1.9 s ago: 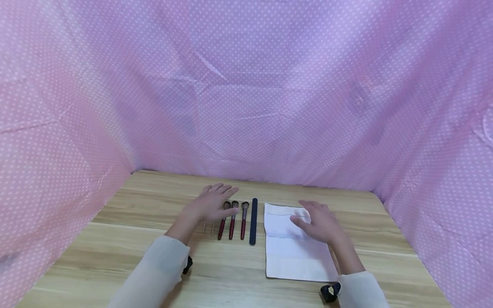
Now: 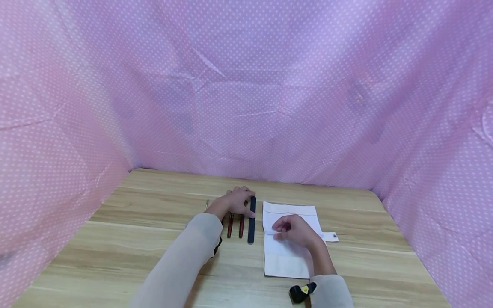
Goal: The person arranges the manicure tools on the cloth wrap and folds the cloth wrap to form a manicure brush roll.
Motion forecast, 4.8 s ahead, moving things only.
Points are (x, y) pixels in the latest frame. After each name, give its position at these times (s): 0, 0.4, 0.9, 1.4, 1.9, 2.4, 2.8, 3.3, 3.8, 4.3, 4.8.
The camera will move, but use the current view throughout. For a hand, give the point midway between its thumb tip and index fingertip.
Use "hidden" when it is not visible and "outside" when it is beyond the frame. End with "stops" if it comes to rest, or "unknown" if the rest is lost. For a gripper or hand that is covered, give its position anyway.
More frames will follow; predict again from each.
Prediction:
black nail file: (252, 220) (251, 219) (252, 217) (253, 213) (262, 201) (267, 204) (269, 210) (269, 217) (272, 224) (272, 229) (271, 232)
left hand: (254, 206) (254, 207) (256, 203) (257, 189) (259, 179) (263, 183) (267, 188) (269, 196) (269, 203) (270, 208) (268, 212)

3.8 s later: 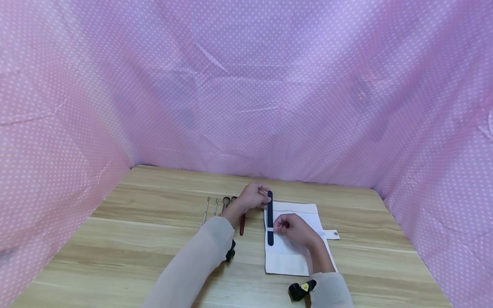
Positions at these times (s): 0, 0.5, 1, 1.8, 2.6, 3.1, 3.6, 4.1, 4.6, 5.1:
black nail file: (270, 218) (270, 223) (269, 227) (269, 230) (269, 232) stops
left hand: (269, 198) (269, 203) (268, 207) (267, 213) (267, 213) (268, 216) (268, 214) (255, 202) (245, 199) (243, 210)
right hand: (275, 234) (275, 234) (273, 233) (271, 230) (278, 228) (284, 237) stops

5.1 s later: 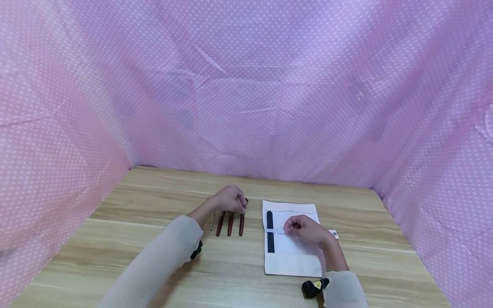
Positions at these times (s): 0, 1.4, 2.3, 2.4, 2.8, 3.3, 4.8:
red-handled brush: (243, 216) (250, 212) (274, 203) (277, 204) (279, 210) (279, 215) (282, 233)
left hand: (243, 211) (252, 214) (274, 199) (276, 200) (278, 201) (280, 205) (280, 222)

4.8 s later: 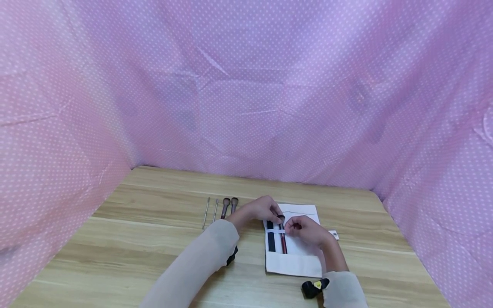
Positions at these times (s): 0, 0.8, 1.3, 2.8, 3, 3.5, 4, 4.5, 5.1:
red-handled brush: (233, 211) (233, 211) (233, 211) (233, 211) (233, 211) (233, 211) (234, 213) (242, 215) (249, 217)
left hand: (281, 223) (282, 226) (281, 226) (275, 213) (268, 209) (242, 207) (233, 210) (244, 214) (252, 222)
right hand: (286, 235) (286, 232) (294, 231) (297, 234) stops

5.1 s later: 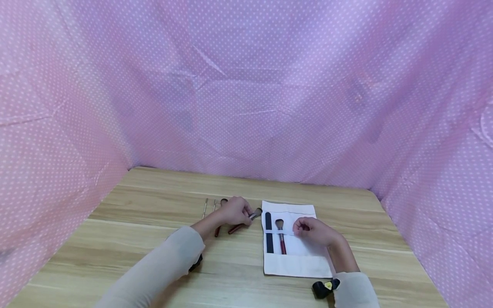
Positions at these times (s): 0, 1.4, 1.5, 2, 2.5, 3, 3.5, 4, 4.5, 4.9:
red-handled brush: (245, 221) (282, 204) (284, 204) (289, 210) (289, 216) (291, 221) (294, 228) (294, 236) stops
left hand: (250, 223) (282, 199) (283, 199) (287, 202) (290, 206) (290, 212) (290, 220) (291, 223) stops

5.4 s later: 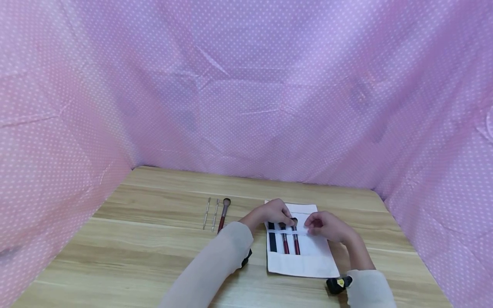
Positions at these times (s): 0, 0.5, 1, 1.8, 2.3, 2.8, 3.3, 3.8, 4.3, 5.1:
red-handled brush: (223, 217) (223, 217) (223, 217) (223, 217) (223, 217) (223, 217) (223, 217) (223, 215) (236, 221) (243, 219)
left hand: (293, 226) (293, 226) (293, 226) (293, 226) (276, 207) (245, 200) (227, 204) (224, 212) (238, 220) (248, 222)

